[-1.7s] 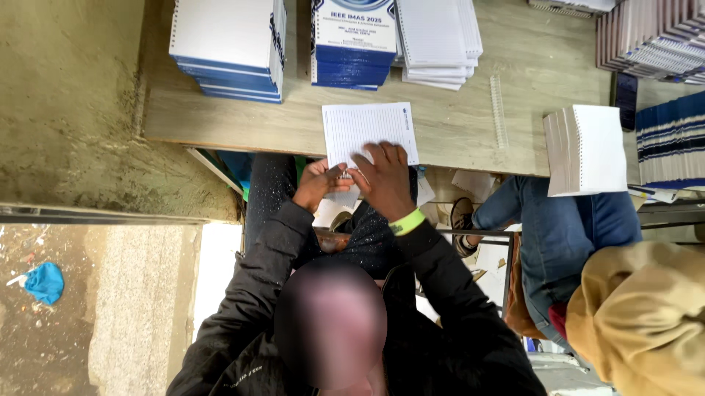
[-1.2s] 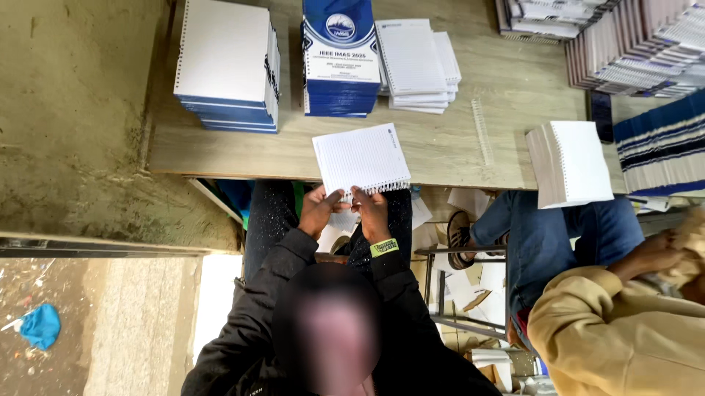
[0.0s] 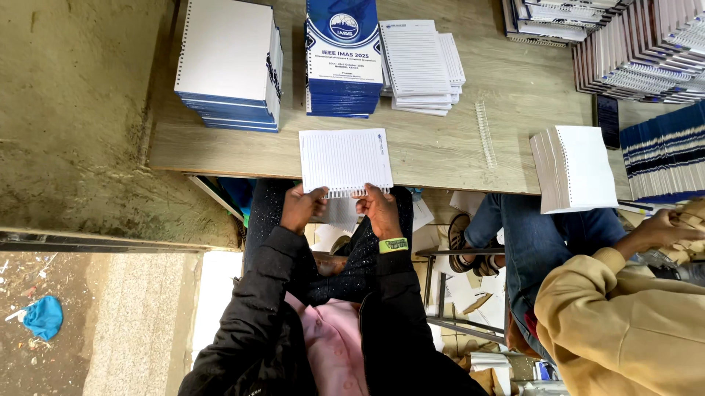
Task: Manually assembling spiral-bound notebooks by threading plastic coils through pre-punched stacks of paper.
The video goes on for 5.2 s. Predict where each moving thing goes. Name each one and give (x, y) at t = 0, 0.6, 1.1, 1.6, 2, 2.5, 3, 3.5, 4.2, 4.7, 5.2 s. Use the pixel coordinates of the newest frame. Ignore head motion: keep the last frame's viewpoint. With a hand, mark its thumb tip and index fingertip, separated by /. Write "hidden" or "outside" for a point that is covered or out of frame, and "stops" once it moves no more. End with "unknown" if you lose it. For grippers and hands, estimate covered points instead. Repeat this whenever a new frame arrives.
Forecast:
lined punched paper stack: (346, 161) (334, 161) (333, 166) (333, 169) (317, 191) (361, 136) (340, 167) (340, 167) (340, 167) (350, 147) (370, 171)
clear plastic spiral coil: (349, 192) (341, 192) (341, 195) (355, 192) (372, 188) (364, 179) (350, 188) (350, 188) (350, 188) (365, 185) (388, 209)
white and blue back cover: (225, 48) (225, 48) (225, 48) (225, 48) (225, 48) (225, 48) (225, 48) (274, 68) (365, 145) (408, 150) (447, 171)
blue printed front cover: (344, 38) (344, 38) (344, 38) (344, 38) (344, 38) (344, 38) (344, 38) (333, 91) (372, 142) (413, 146) hidden
left hand: (326, 190)/(323, 192) (320, 189)/(316, 194) (317, 190)/(316, 200) (328, 190)/(332, 203) (297, 187)/(301, 192) (280, 179)/(275, 168) (238, 126)/(241, 91) (267, 118)/(286, 103) (343, 137)/(340, 130) (329, 171)/(321, 196) (369, 206)/(368, 205)
right hand: (367, 182)/(364, 189) (377, 187)/(373, 189) (368, 181)/(363, 191) (349, 191)/(345, 180) (370, 173)/(362, 172) (365, 179)/(370, 164) (349, 121)/(350, 79) (343, 140)/(337, 131) (382, 153)/(381, 137) (397, 170)/(408, 177) (434, 197)/(450, 184)

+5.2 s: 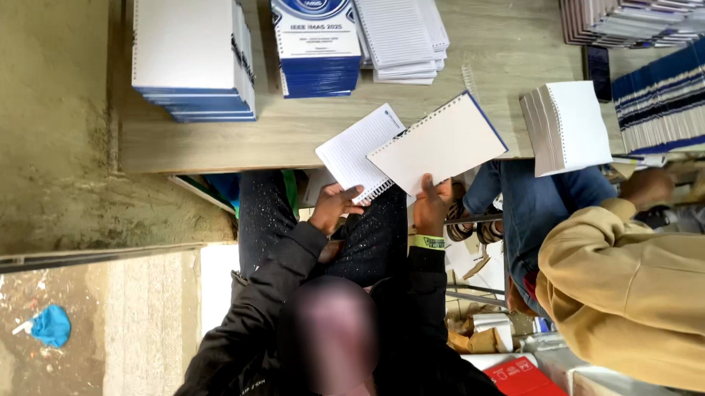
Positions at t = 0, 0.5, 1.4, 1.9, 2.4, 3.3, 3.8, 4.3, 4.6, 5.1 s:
lined punched paper stack: (359, 154) (302, 144) (302, 143) (305, 151) (404, 178) (522, 28) hidden hidden hidden hidden
clear plastic spiral coil: (381, 190) (340, 144) (340, 144) (342, 153) (421, 223) hidden hidden hidden hidden hidden
white and blue back cover: (438, 145) (397, 145) (379, 145) (375, 158) (442, 154) hidden hidden hidden hidden hidden
lined punched paper stack: (395, 29) (395, 29) (395, 29) (395, 29) (395, 29) (395, 29) (395, 29) (392, 18) outside (339, 192)
left hand: (361, 189)/(361, 188) (336, 175)/(334, 180) (338, 173)/(330, 176) (338, 177)/(333, 188) (382, 244)/(388, 221) (335, 221)/(334, 220) (334, 220)/(333, 221) (330, 223)/(332, 219) (332, 222)/(334, 219) (325, 184)/(326, 177)
right hand: (428, 174)/(442, 159) (410, 167)/(418, 156) (398, 168)/(397, 169) (392, 175)/(393, 183) (684, 145)/(692, 152) (519, 85)/(525, 77) outside (391, 70)/(381, 46) (432, 31)/(429, 31) (363, 208)/(373, 189)

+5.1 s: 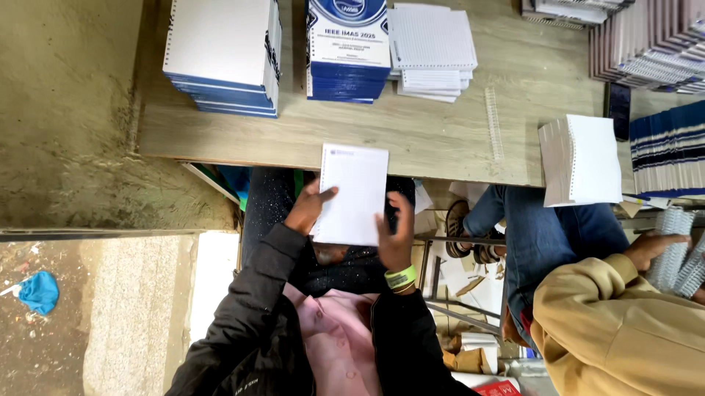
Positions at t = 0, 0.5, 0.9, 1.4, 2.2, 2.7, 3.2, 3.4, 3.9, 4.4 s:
lined punched paper stack: (351, 195) (385, 129) (371, 171) (361, 200) (387, 141) (358, 150) stops
clear plastic spiral coil: (493, 123) (493, 123) (493, 123) (493, 123) (493, 123) (461, 117) (347, 187) (345, 188) (345, 186) (351, 181)
left hand: (339, 185)/(340, 178) (363, 130)/(362, 123) (348, 183)/(366, 173) (333, 177)/(329, 177) (345, 157)/(339, 159) (327, 178)/(330, 178) (331, 171)/(331, 174) (331, 172)/(331, 175) (332, 171)/(333, 174) (339, 179)/(340, 174)
right hand: (374, 213)/(385, 196) (400, 137)/(404, 119) (425, 174)/(403, 154) (387, 195)/(387, 181) (415, 150)/(416, 140) (465, 131)/(469, 131) (345, 183)/(343, 179) (344, 183)/(344, 180) (343, 180)/(346, 183) (341, 176)/(349, 176)

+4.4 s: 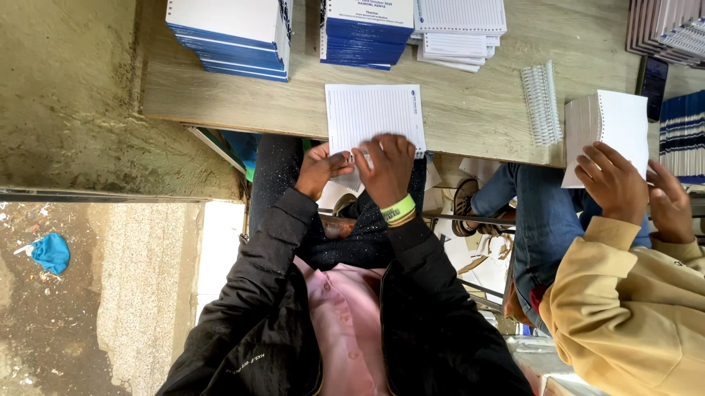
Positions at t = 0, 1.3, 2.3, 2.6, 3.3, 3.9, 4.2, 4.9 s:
lined punched paper stack: (376, 121) (379, 121) (362, 117) (357, 122) stops
clear plastic spiral coil: (363, 156) (388, 156) (363, 155) (357, 158) (350, 154) (347, 157) (345, 157) (356, 156)
left hand: (350, 155)/(350, 149) (352, 160)/(353, 160) (353, 151)/(344, 155) (357, 148)/(356, 161) (370, 153)/(366, 158) (385, 157)/(375, 164) (384, 157)/(377, 166) (335, 151)/(327, 156)
right hand: (353, 151)/(361, 152) (356, 154)/(354, 159) (365, 150)/(359, 156) (367, 151)/(362, 160) (379, 146)/(376, 154) (393, 148)/(388, 159) (390, 154)/(386, 164) (389, 143)/(386, 159)

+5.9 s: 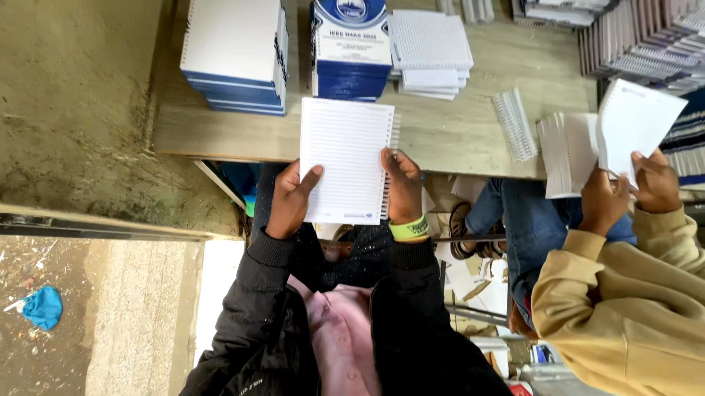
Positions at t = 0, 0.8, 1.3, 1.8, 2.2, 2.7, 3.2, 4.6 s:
lined punched paper stack: (346, 161) (361, 130) (361, 130) (361, 130) (361, 130) (361, 130) (366, 148) (333, 153)
clear plastic spiral coil: (390, 165) (364, 166) (364, 166) (364, 166) (364, 166) (364, 166) (377, 179) (371, 153)
white and blue back cover: (231, 33) (231, 33) (224, 46) (363, 121) (387, 119) (381, 129) (448, 152) (421, 162)
blue printed front cover: (352, 24) (352, 24) (348, 47) (402, 103) (394, 115) (385, 125) hidden hidden
left hand: (319, 160)/(328, 165) (255, 101)/(239, 45) (231, 89)/(247, 72) (361, 172)/(348, 125) (366, 93)/(369, 86) (363, 124)/(358, 118) (351, 175)/(355, 186) (366, 185)/(361, 189)
right hand: (384, 149)/(373, 154) (351, 148)/(355, 127) (361, 94)/(356, 78) (384, 138)/(385, 123) (417, 116)/(417, 103) (396, 140)/(399, 138) (446, 164)/(464, 155) (436, 168)/(434, 167)

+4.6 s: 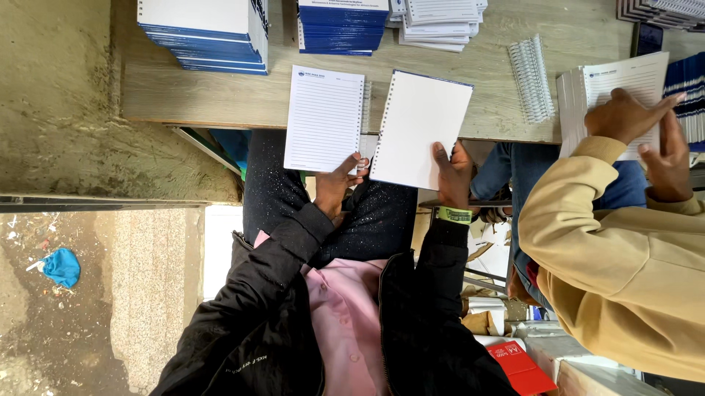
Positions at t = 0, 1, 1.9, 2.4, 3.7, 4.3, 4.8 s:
lined punched paper stack: (325, 120) (339, 125) (377, 153) (398, 165) hidden hidden hidden
clear plastic spiral coil: (366, 119) (376, 131) (369, 191) (369, 147) hidden hidden hidden
white and blue back cover: (421, 130) (400, 134) hidden hidden hidden hidden hidden
lined punched paper stack: (443, 10) (443, 10) (443, 10) (443, 10) outside (404, 4) (369, 166)
left hand: (361, 156)/(357, 158) (365, 161)/(371, 162) (347, 170)/(343, 156) (322, 107)/(328, 105) (338, 126)/(337, 125) (336, 136)/(354, 144) (348, 161)/(350, 151)
right hand: (438, 137)/(435, 136) (409, 145)/(401, 139) (451, 178)/(418, 154) (437, 166)/(432, 167) (429, 32)/outside (435, 87)/(428, 93) (392, 164)/(385, 153)

